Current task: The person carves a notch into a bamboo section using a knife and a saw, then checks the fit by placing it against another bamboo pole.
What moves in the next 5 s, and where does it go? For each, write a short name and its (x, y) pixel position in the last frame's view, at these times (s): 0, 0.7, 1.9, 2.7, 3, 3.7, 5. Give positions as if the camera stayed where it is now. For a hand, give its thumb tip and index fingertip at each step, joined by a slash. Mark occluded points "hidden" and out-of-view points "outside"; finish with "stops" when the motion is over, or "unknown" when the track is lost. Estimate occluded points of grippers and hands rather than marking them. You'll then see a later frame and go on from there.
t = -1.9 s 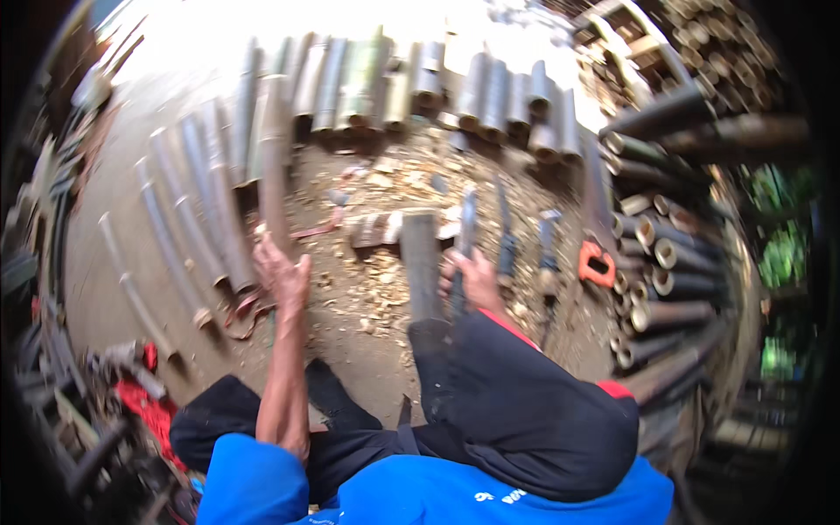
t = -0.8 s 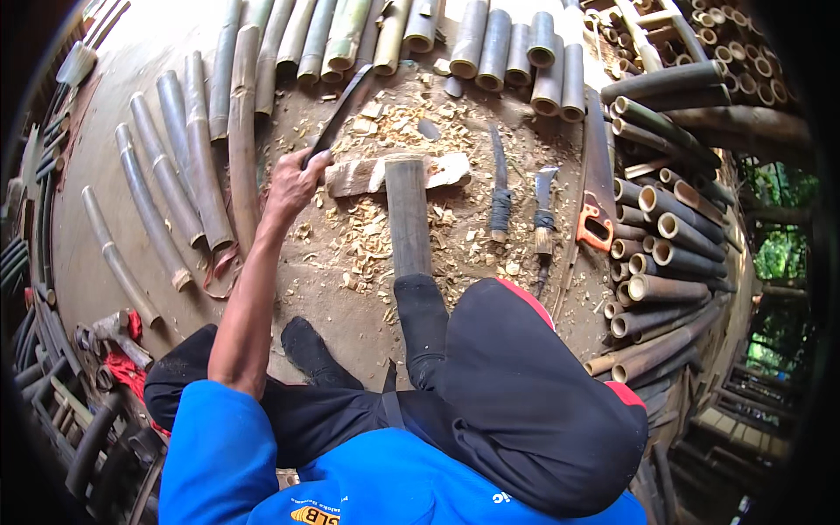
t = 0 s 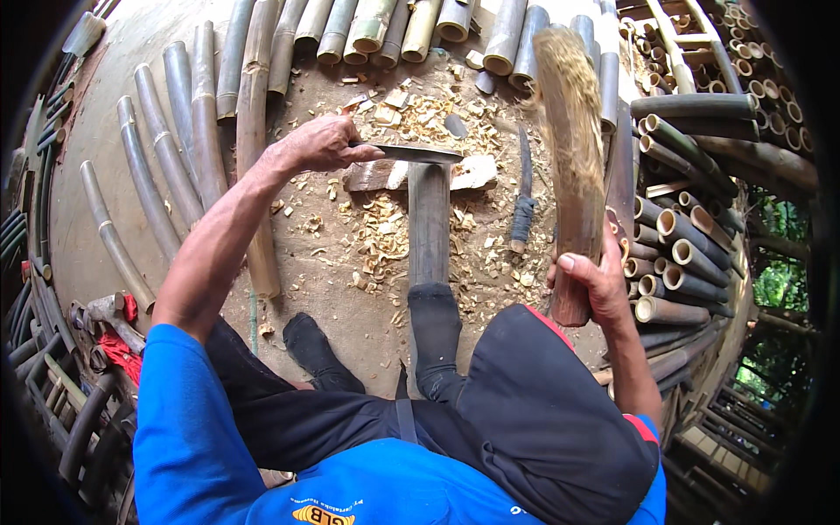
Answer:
long straight knife with dark handle: (391, 152) (382, 153) (399, 153) (389, 154) (397, 156) (379, 173) (381, 220)
frayed bamboo mallet: (575, 173) (581, 51) (723, 132) (726, 61) (462, 178) (513, 165) (525, 204)
left hand: (376, 157)/(345, 160) (366, 163)/(340, 158) (387, 168)/(349, 164) (381, 169)/(342, 169) (392, 161)/(350, 157) (358, 184)/(335, 178) (359, 226)/(345, 217)
right hand: (564, 257)/(572, 208) (586, 139)/(588, 93) (731, 116)/(738, 91) (728, 128)/(690, 116) (496, 218)/(508, 191) (511, 203)/(506, 180) (518, 254)/(526, 218)

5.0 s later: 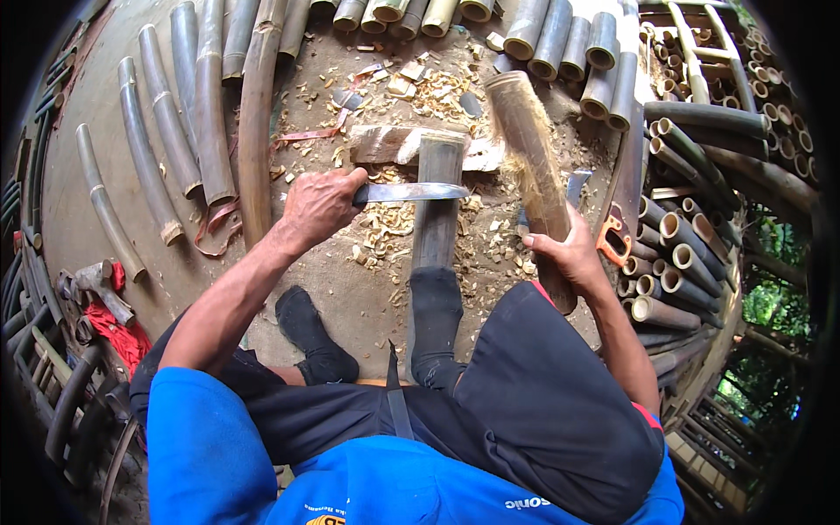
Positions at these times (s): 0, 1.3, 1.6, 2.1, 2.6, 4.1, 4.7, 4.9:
long straight knife with dark handle: (386, 193) (382, 183) (379, 180) (380, 181) (390, 180) (402, 127) (397, 128) (394, 127)
frayed bamboo mallet: (538, 188) (475, 206) (460, 215) (482, 193) (479, 218) (557, 107) (566, 106) (571, 108)
left hand: (362, 198)/(349, 187) (341, 179)/(338, 180) (341, 178)/(339, 178) (347, 175)/(343, 179) (345, 178)/(343, 178) (393, 132)/(345, 137) stops
right hand: (527, 238)/(536, 203) (508, 205)/(511, 194) (505, 213)/(506, 200) (520, 191)/(521, 177) (510, 210)/(508, 196) (549, 181)/(558, 130) (551, 186)/(572, 120) (555, 189)/(576, 122)

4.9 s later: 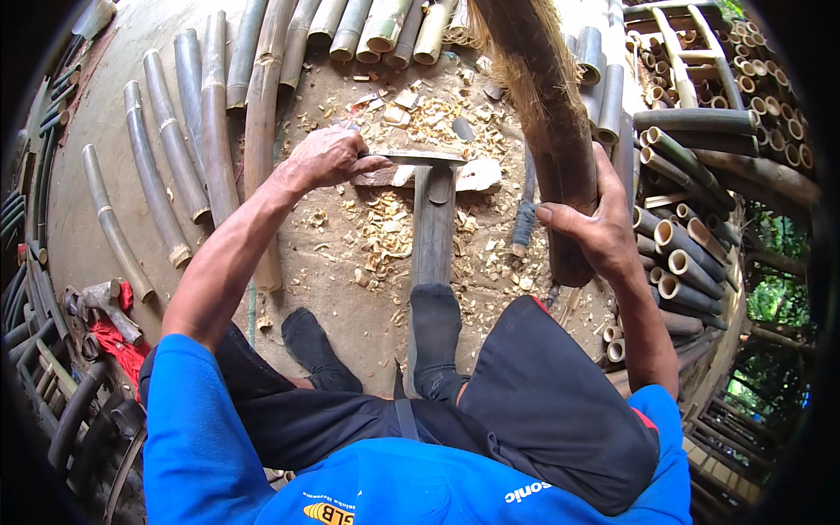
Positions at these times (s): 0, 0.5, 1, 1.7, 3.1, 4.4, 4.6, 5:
long straight knife with dark handle: (392, 155) (388, 155) (391, 157) (394, 197) (382, 208) (387, 203) (384, 201) (366, 179)
frayed bamboo mallet: (553, 131) (580, 106) (637, 62) (557, 128) (468, 220) (470, 230) (457, 277) (486, 112)
left hand: (386, 163)/(350, 165) (382, 164)/(345, 162) (384, 166)/(343, 163) (367, 192)/(355, 189) (351, 206)/(347, 206) (351, 193)/(347, 196) (347, 194)/(344, 194) (373, 191)/(376, 184)
right hand: (540, 209)/(559, 143) (559, 164)/(573, 106) (580, 97)/(591, 63) (552, 183)/(547, 150) (505, 214)/(503, 200) (506, 212)/(504, 198) (503, 219)/(500, 205) (540, 188)/(549, 155)

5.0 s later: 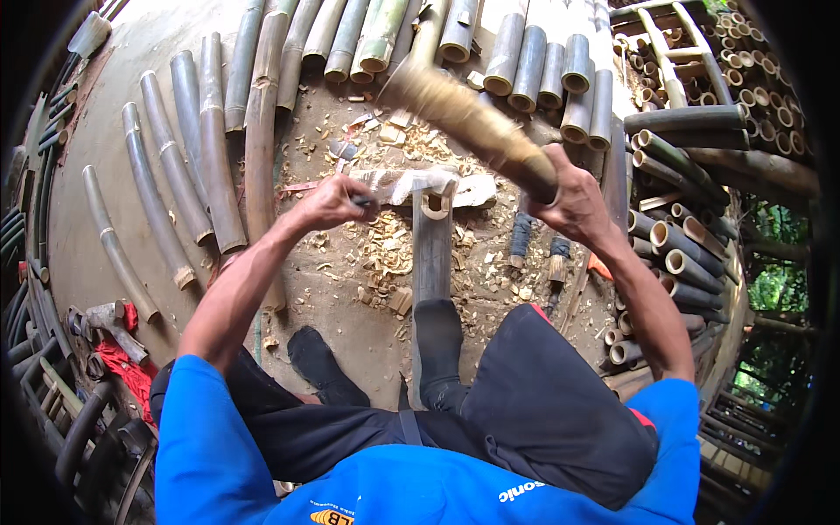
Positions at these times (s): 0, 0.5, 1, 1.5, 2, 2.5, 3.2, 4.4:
long straight knife with dark handle: (362, 199) (380, 150) (378, 179) (376, 176) (373, 186) (396, 185) (392, 183) (374, 232)
frayed bamboo mallet: (475, 129) (525, 150) (505, 155) (478, 139) (438, 190) (498, 157) (500, 166) (512, 183)
left hand: (370, 211)/(372, 204) (373, 176)/(353, 186) (367, 189)/(335, 193) (363, 191)/(333, 188) (364, 192)/(333, 192) (389, 195)/(366, 199) (387, 194)/(357, 201) (356, 245)/(344, 228)
right hand: (532, 200)/(538, 167) (521, 211)/(532, 160) (498, 215)/(515, 164) (475, 207)/(486, 151) (453, 217)/(457, 173) (497, 200)/(510, 147) (503, 208)/(517, 162) (505, 224)/(511, 195)

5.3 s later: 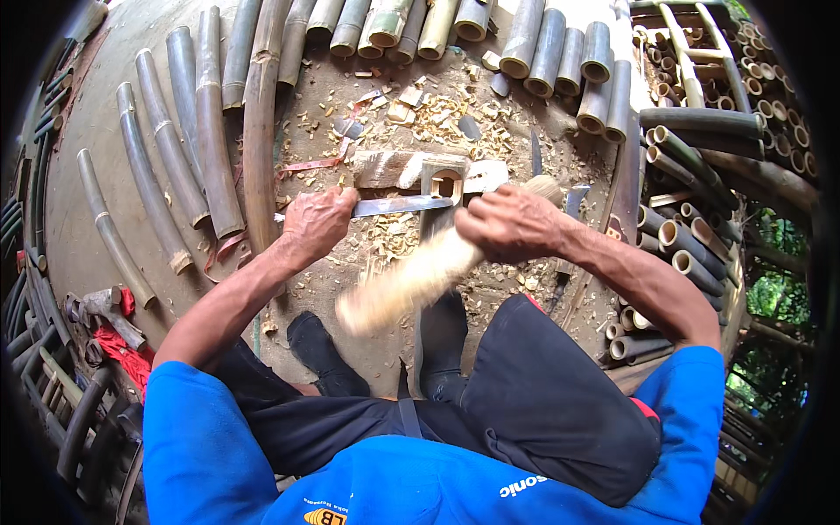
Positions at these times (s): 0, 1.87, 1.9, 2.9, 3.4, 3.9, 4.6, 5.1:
long straight knife with dark handle: (379, 206) (399, 196) (397, 198) (389, 166) (386, 166) (381, 171) (408, 168) (415, 169)
frayed bamboo mallet: (441, 260) (488, 207) (483, 209) (468, 184) (480, 142) (448, 182) (519, 209) (554, 198)
left hand: (343, 202)/(340, 202) (362, 195)/(355, 196) (360, 196)/(353, 197) (374, 175)/(346, 172) (371, 173)/(339, 171) (374, 177)/(340, 182) (405, 176)/(378, 181) (405, 179)/(376, 182)
right hand: (480, 232)/(472, 210) (511, 205)/(512, 187) (510, 210)/(510, 191) (487, 225)/(503, 172) (480, 188)/(492, 145) (457, 201)/(464, 152) (517, 231)/(534, 191) (530, 233)/(550, 202)

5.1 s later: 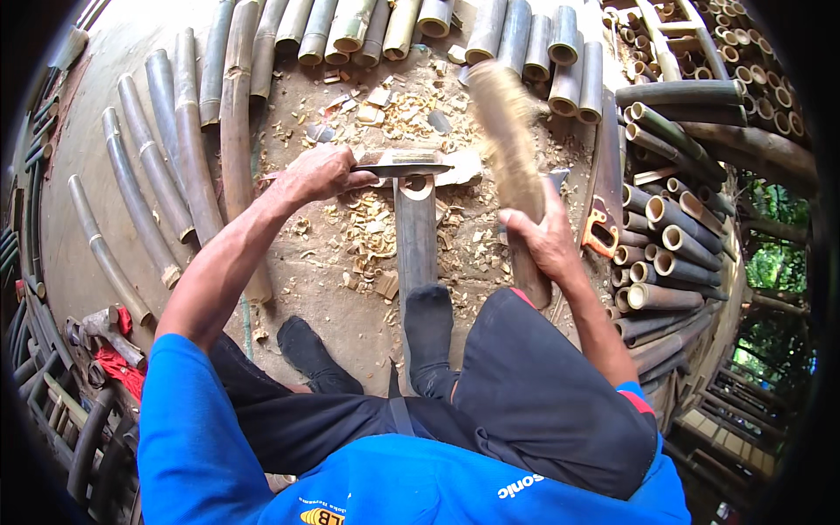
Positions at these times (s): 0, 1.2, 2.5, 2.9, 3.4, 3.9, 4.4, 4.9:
long straight knife with dark handle: (382, 168) (344, 195) (305, 123) (302, 138) stops
frayed bamboo mallet: (517, 177) (441, 189) (466, 247) (472, 283) (472, 283) (472, 283) hidden hidden
curved carving knife with wrapped wooden handle: (558, 184) (558, 184) (558, 184) (558, 184) (563, 246) (561, 330) (475, 284) (354, 33)
left hand: (373, 178)/(347, 185) (322, 201)/(311, 205) (290, 149)/(278, 129) (261, 246)/(263, 240) outside outside (429, 260)/(416, 253) (477, 246)/(501, 226)
right hand: (501, 217)/(521, 185) (461, 196)/(452, 170) (485, 289)/(498, 264) (505, 261)/(519, 250) (548, 212)/(564, 209) (568, 223)/(560, 211) (466, 248)/(462, 256) (463, 231)/(453, 229)

